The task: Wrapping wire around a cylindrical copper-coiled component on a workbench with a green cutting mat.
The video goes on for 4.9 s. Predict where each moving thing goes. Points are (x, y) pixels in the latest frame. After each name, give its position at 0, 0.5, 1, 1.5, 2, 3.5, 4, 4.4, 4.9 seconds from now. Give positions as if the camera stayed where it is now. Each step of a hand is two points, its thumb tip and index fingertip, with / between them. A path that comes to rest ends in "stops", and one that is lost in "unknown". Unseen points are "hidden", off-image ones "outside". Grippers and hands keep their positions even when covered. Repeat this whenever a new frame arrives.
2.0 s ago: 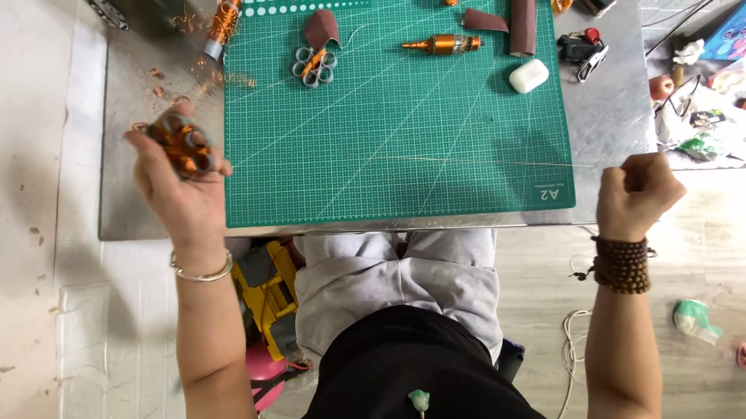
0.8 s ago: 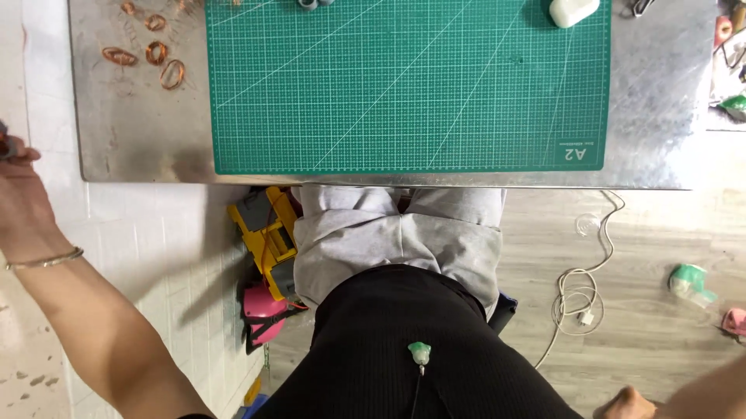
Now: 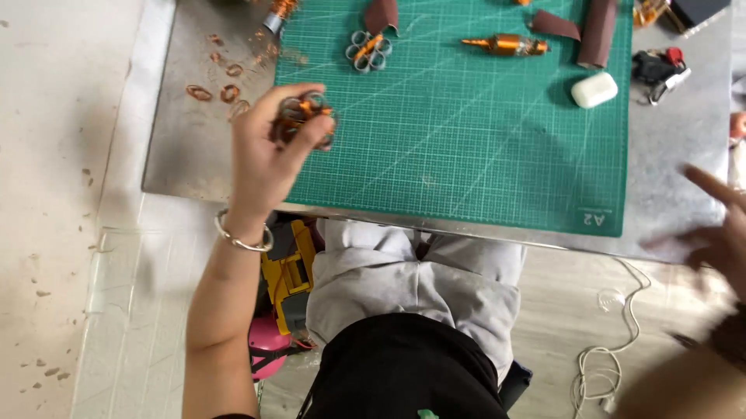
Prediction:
copper-wound grey ring cluster: (303, 120) (369, 151) (391, 161) (402, 137) (398, 139) (205, 77) (292, 113) stops
thin copper wire strand: hidden (399, 169) (406, 174) (415, 149) (428, 151) (570, 145) (538, 144) (502, 142) (506, 156)
left hand: (333, 123)/(323, 96) (390, 160)/(384, 123) (386, 150)/(403, 118) (402, 141)/(421, 110) (396, 136)/(411, 128) (205, 59)/(206, 51) (305, 111)/(300, 94) (398, 114)/(379, 77) (385, 135)/(388, 138)
right hand: (642, 197)/(666, 180) (405, 177)/(399, 186) (405, 171)/(407, 174) (415, 149)/(418, 154) (435, 158)/(437, 160) unknown

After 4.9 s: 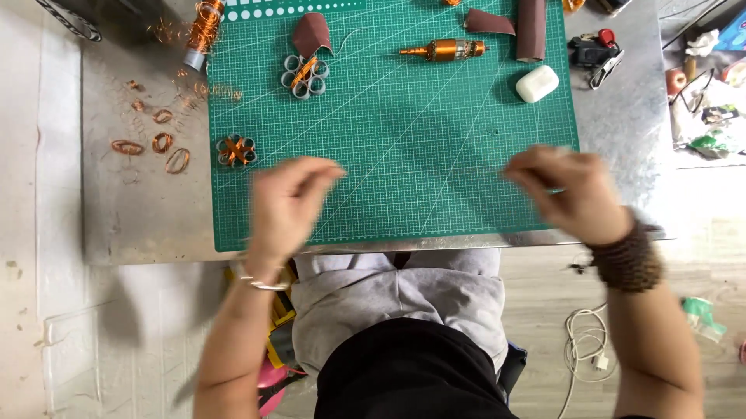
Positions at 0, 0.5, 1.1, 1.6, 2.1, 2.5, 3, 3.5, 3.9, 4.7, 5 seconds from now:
cylindrical copper-coiled armature: (444, 49) (444, 49) (444, 49) (444, 49) (444, 49) (444, 49) (444, 49) (444, 49) (442, 51) outside outside
thin copper wire strand: (466, 172) (514, 169) (483, 181) (504, 162) (525, 197) (485, 211) (450, 184) (383, 148) (374, 116) (394, 179) (381, 165)
left hand: (337, 172)/(342, 174) (302, 167)/(295, 150) (435, 192)/(445, 205) (325, 166)/(343, 179) (363, 177)/(359, 142) (465, 209)/(474, 210) (438, 180)/(445, 184) (366, 146)/(370, 147) (356, 119)/(362, 116) (395, 195)/(404, 189) (379, 191)/(388, 187)
right hand: (511, 172)/(509, 177) (549, 174)/(546, 176) (529, 188)/(523, 183) (590, 163)/(588, 165) (548, 194)/(546, 201) (503, 203)/(497, 211) (463, 183)/(460, 190) (487, 116)/(491, 106) (446, 71)/(430, 40) (419, 206)/(417, 185) (422, 210)/(413, 193)

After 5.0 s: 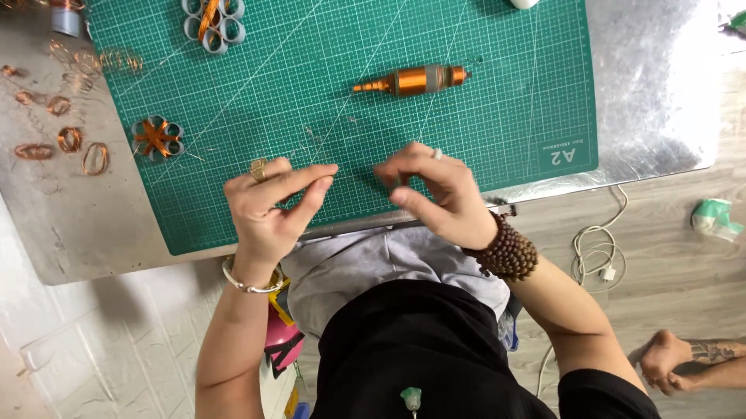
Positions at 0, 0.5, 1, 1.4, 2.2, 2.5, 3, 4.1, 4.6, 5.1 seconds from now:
cylindrical copper-coiled armature: (415, 80) (415, 80) (415, 80) (415, 80) outside (403, 94) (407, 102) stops
thin copper wire strand: (326, 145) (362, 168) (361, 164) (371, 137) (324, 110) (334, 107) (305, 72) (299, 71) (308, 76) (313, 77)
left hand: (330, 178)/(340, 172) (350, 186)/(358, 180) (345, 170)/(346, 160) (365, 145)/(369, 145) (318, 121)/(325, 116) (335, 117)/(343, 114) (364, 111)/(370, 107) (379, 111)/(379, 109) (379, 116)/(382, 110) (384, 116)/(381, 111)
right hand: (387, 196)/(374, 173) (374, 198)/(371, 186) (383, 167)/(381, 168) (379, 139)/(377, 140) outside (414, 100)/(407, 75) (419, 113)/(414, 89) (417, 114)/(412, 92) (414, 115)/(410, 92) (418, 120)/(416, 90)

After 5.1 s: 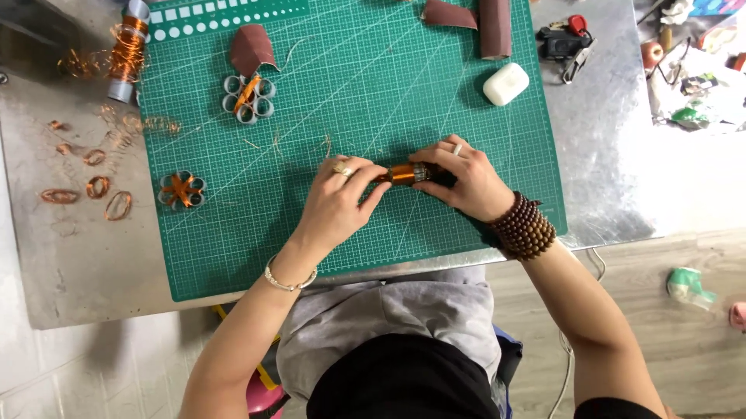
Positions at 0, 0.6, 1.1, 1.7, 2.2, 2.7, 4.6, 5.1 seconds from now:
cylindrical copper-coiled armature: (406, 173) (405, 174) (402, 176) (404, 174) (405, 168) (392, 162) stops
thin copper wire strand: (326, 147) (327, 138) (327, 134) (334, 134) (479, 161) (515, 159) (313, 133) (297, 170)
left hand: (384, 181)/(382, 177) (386, 178)/(384, 179) (388, 176)/(388, 176) (378, 176)/(377, 177) (371, 171)/(364, 171) (349, 155)/(344, 163) (23, 146)/(42, 138) (207, 185)/(218, 186)
right hand: (413, 185)/(413, 161) (414, 179)/(413, 168) (421, 178)/(422, 172) (448, 172)/(452, 173) (515, 166)/(514, 164) (626, 147)/(622, 143) unknown

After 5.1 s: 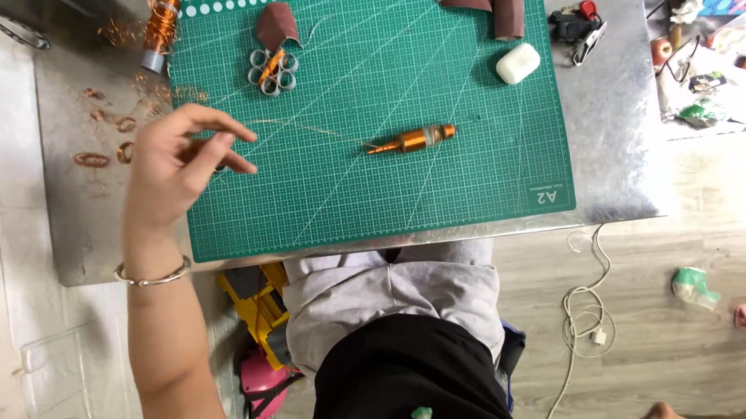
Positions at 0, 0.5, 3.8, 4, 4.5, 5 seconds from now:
copper-wound grey ring cluster: (218, 162) (218, 162) (189, 144) (220, 159) (228, 147) (228, 147)
cylindrical copper-coiled armature: (415, 140) (415, 140) (415, 140) (415, 140) (415, 140) (393, 142)
thin copper wire strand: (315, 129) (325, 138) (292, 142) (295, 143) hidden hidden
left hand: (232, 137)/(242, 139) (274, 164)/(284, 145) (169, 138)/(178, 142) (179, 142)/(190, 146) (326, 141)/(315, 106) (388, 150)/(393, 126)

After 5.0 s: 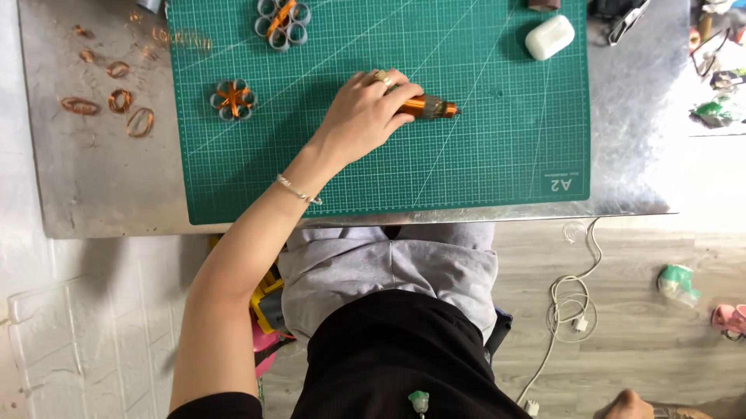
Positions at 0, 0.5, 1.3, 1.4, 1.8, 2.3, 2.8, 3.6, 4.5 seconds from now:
cylindrical copper-coiled armature: (416, 106) (360, 126) (355, 129) (354, 128) (349, 126) (354, 119) (362, 108) (377, 88) (377, 85)
thin copper wire strand: hidden hidden hidden hidden (384, 126) (377, 123) (383, 101) (396, 89) (393, 95)
left hand: (407, 116)/(417, 89) (366, 142)/(360, 115) (367, 144)/(368, 122) (367, 149)/(368, 122) (367, 147)/(363, 125) (370, 147)/(368, 122) (387, 137)/(367, 111) (401, 130)/(379, 104) (398, 125)/(386, 95)
right hand: (617, 413)/(620, 418) (592, 414)/(610, 416) (418, 157)/(412, 140) (369, 163)/(368, 136) (392, 134)/(386, 132) (385, 117)/(385, 121) (386, 103)/(389, 100) (402, 82)/(403, 85) (391, 89)/(393, 91)

